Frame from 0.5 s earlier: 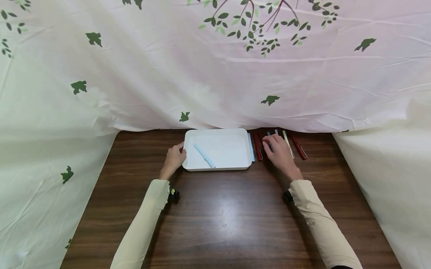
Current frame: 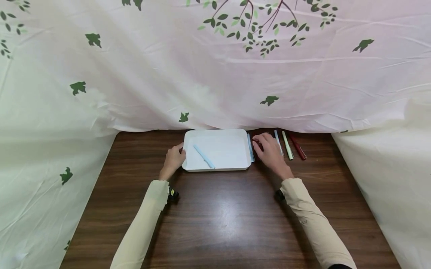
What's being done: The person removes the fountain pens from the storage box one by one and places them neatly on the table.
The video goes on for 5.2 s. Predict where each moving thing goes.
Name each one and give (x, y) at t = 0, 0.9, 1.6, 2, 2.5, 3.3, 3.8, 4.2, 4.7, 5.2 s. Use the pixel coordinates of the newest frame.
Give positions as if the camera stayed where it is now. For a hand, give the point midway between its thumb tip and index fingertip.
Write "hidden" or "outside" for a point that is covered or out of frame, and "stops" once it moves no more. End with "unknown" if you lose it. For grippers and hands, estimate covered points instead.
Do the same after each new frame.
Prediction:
light blue fountain pen: (204, 157) (204, 157) (204, 156) (203, 156) (202, 156) (214, 149) (218, 152) (220, 149) (223, 144) (233, 136)
right hand: (257, 141) (234, 145) (215, 160) (210, 162) (211, 161) (220, 159) (226, 159) (230, 154) (233, 147) (242, 140)

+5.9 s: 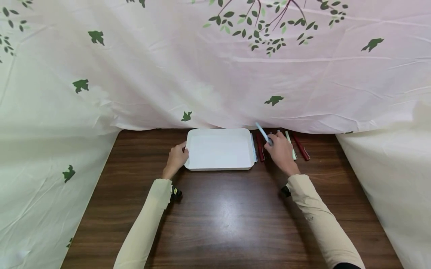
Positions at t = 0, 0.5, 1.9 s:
light blue fountain pen: (264, 134) (283, 138) (309, 144)
right hand: (273, 140) (291, 143) (317, 148)

